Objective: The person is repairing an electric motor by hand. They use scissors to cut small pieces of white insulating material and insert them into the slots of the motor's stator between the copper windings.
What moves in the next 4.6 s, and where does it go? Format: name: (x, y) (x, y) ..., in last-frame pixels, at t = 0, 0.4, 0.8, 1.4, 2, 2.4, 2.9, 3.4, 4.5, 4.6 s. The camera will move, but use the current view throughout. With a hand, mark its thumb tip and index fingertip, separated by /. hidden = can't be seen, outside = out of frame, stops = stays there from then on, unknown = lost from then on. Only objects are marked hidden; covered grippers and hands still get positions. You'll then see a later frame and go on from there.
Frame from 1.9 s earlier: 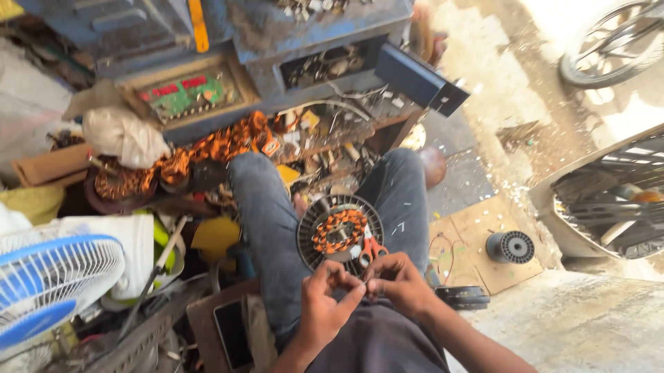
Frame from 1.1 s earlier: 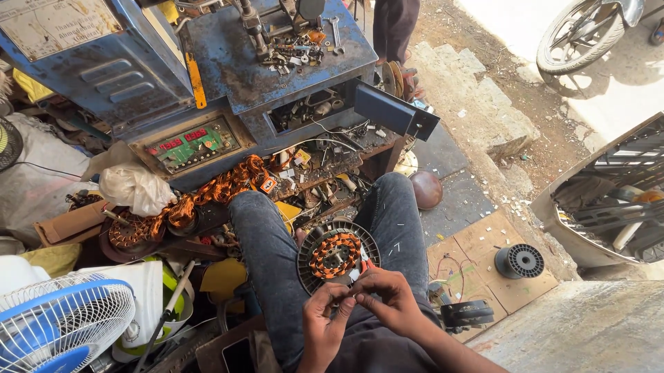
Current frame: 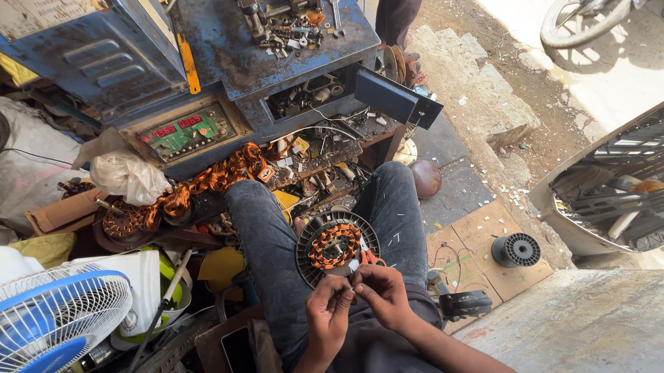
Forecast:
copper-wound motor stator with shaft: (335, 246) (335, 246) (327, 252) (322, 245) (322, 249) (323, 252) (319, 252) (319, 250) (326, 267) (327, 263)
small white insulation piece: (353, 287) (352, 280) (372, 256) (341, 245) (335, 251) (333, 255) (322, 253) hidden hidden hidden
left hand: (352, 287)/(350, 291) (350, 280)/(349, 280) (333, 263)/(314, 242) (336, 264)/(323, 254) (332, 265)/(327, 259) (333, 268)/(329, 256) (331, 268)/(329, 255) (323, 274)/(317, 256) (318, 269)/(308, 251) (325, 265)/(315, 245)
right hand: (356, 289)/(356, 287) (356, 284)/(358, 280) (376, 261)/(380, 252) (345, 242)/(344, 244) (339, 250)/(335, 247) (338, 253)/(335, 253) (328, 250)/(323, 250) (333, 267)/(316, 253) (334, 282)/(326, 265) (338, 278)/(324, 257)

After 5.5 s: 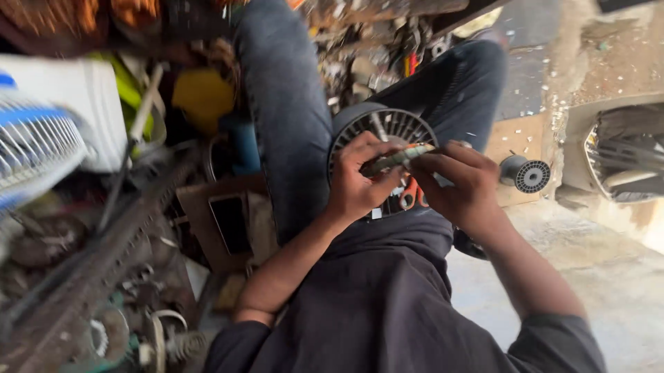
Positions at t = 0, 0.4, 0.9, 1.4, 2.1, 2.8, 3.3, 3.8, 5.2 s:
copper-wound motor stator with shaft: (396, 159) (398, 166) (402, 167) (403, 167) (407, 168) (432, 170) stops
orange-handled scissors: (411, 191) (411, 191) (411, 191) (411, 191) (411, 191) (411, 191) (457, 185) (456, 187) (477, 180)
small white insulation piece: (409, 165) (411, 172) (422, 176) (421, 178) hidden hidden hidden hidden hidden
left hand: (400, 167)/(401, 145) (406, 182)/(406, 153) (409, 182)/(410, 153) (421, 188)/(412, 159) (417, 184)/(413, 161) (409, 222)/(407, 211) (407, 228)/(407, 217) (406, 233)/(404, 229) (433, 246)/(438, 245)
right hand: (414, 168)/(417, 160) (419, 169)/(414, 168) (421, 171)/(431, 162) (424, 175)/(439, 171) (439, 194)/(478, 178) (450, 194)/(472, 172) (447, 213)/(474, 190) (453, 212)/(483, 176) (479, 203)/(485, 183)

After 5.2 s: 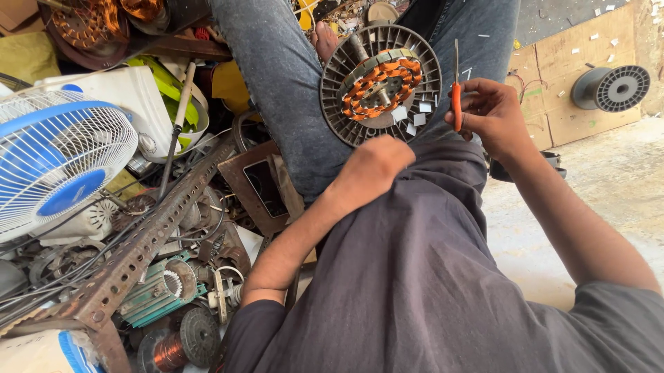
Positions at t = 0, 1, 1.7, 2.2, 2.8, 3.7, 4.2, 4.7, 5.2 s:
orange-handled scissors: (456, 100) (410, 163) (413, 164) (412, 160) (401, 159) (394, 164) (395, 155) (434, 89) (432, 89)
small white insulation piece: hidden (394, 132) (397, 133) (395, 132) (389, 117) (385, 119) (385, 115) (382, 139) (409, 153)
left hand: (402, 160)/(405, 159) (377, 137)/(381, 138) (379, 142)/(385, 146) (379, 144)/(384, 147) (373, 133)/(381, 135) (366, 134)/(375, 137) (366, 133)/(373, 138) (365, 144)/(366, 153) (389, 159)/(385, 165)
right hand: (448, 115)/(452, 95) (399, 186)/(396, 155) (399, 189)/(399, 166) (404, 180)/(399, 160) (389, 179)/(390, 161) (381, 181)/(381, 161) (387, 171)/(389, 158) (436, 102)/(448, 92) (408, 157)/(404, 149)

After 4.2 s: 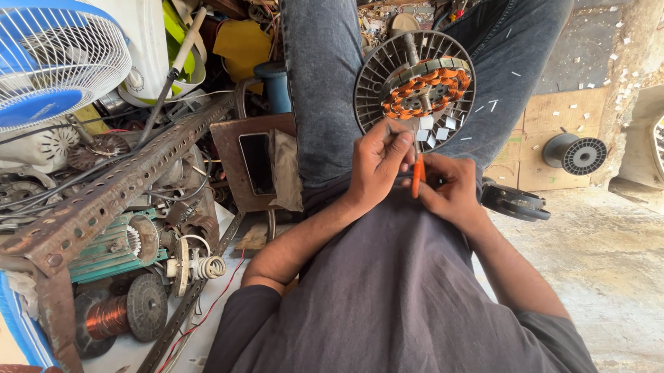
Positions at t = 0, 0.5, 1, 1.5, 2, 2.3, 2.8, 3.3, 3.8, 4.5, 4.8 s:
orange-handled scissors: (418, 166) (467, 113) (462, 115) stops
small white insulation piece: (413, 125) (403, 148) (429, 167) (438, 181) (438, 207) (436, 192) (433, 186) (434, 173) (429, 171) (434, 182) (429, 180)
left hand: (408, 136)/(412, 142) (401, 146)/(398, 156) (427, 166)/(418, 172) (441, 182)/(431, 186) (441, 217)/(426, 211) (440, 200)/(426, 197) (432, 186)/(422, 190) (434, 177)/(427, 167) (429, 170)/(424, 164) (435, 180)/(430, 174) (430, 180)/(428, 170)
right hand: (408, 179)/(413, 167) (467, 127)/(481, 121) (440, 170)/(435, 162) (449, 182)/(440, 182) (444, 212)/(436, 204) (442, 193)/(434, 193) (428, 202)/(433, 185) (440, 175)/(439, 164) (428, 176)/(436, 166) (432, 185)/(435, 178) (427, 177)/(433, 176)

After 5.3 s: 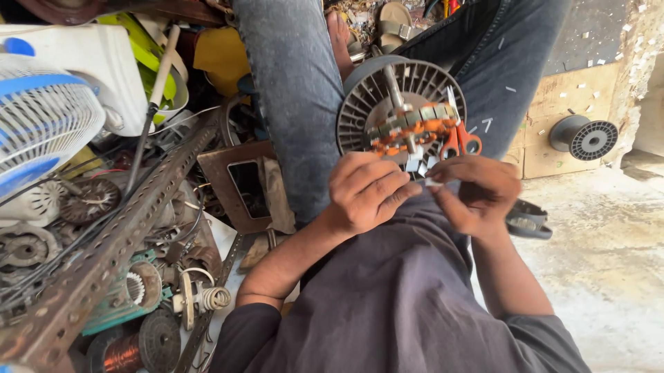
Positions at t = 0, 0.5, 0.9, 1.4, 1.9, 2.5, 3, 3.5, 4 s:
copper-wound motor stator with shaft: (411, 128) (406, 127) (406, 127) (406, 129) (406, 126) (405, 115) (402, 114) (400, 109) (407, 114)
small white insulation piece: (431, 182) (432, 128) (425, 130) (423, 134) (440, 145) (430, 144) (420, 142) (425, 149) (433, 148)
left hand: (419, 183)/(406, 174) (410, 144)/(409, 138) (404, 147)/(404, 140) (410, 153)/(412, 139) (411, 148)/(413, 132) (421, 135)/(413, 74) (411, 130)/(417, 84) (411, 131)/(413, 75) (419, 137)/(413, 73)
right hand: (438, 184)/(438, 176) (438, 119)/(443, 127) (434, 128)/(434, 126) (441, 128)/(431, 125) (456, 137)/(459, 136) (435, 140)/(443, 138) (429, 139)/(434, 137) (439, 141)/(441, 140) (442, 139)/(447, 144)

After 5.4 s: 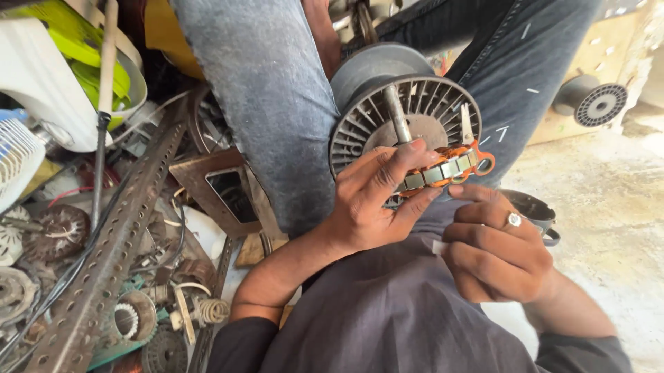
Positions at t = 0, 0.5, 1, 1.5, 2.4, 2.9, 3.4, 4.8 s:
copper-wound motor stator with shaft: (425, 171) (411, 180) (410, 177) (409, 174) (410, 171) (406, 169) (412, 171) (414, 167)
small white insulation piece: (438, 248) (415, 248) (412, 237) (419, 250) (423, 242) (412, 237) (425, 189) (433, 193)
left hand: (435, 185)/(416, 137) (429, 190)/(404, 149) (427, 191)/(395, 147) (428, 191)/(395, 145) (432, 196)/(395, 146) (431, 194)/(392, 147) (407, 202)/(406, 200) (416, 205)/(415, 200)
right hand: (449, 242)/(451, 245) (436, 240)/(426, 250) (432, 229)/(419, 235) (428, 244)/(426, 246) (427, 235)/(429, 239) (429, 240)/(431, 244) (433, 182)/(434, 188) (449, 180)/(451, 187)

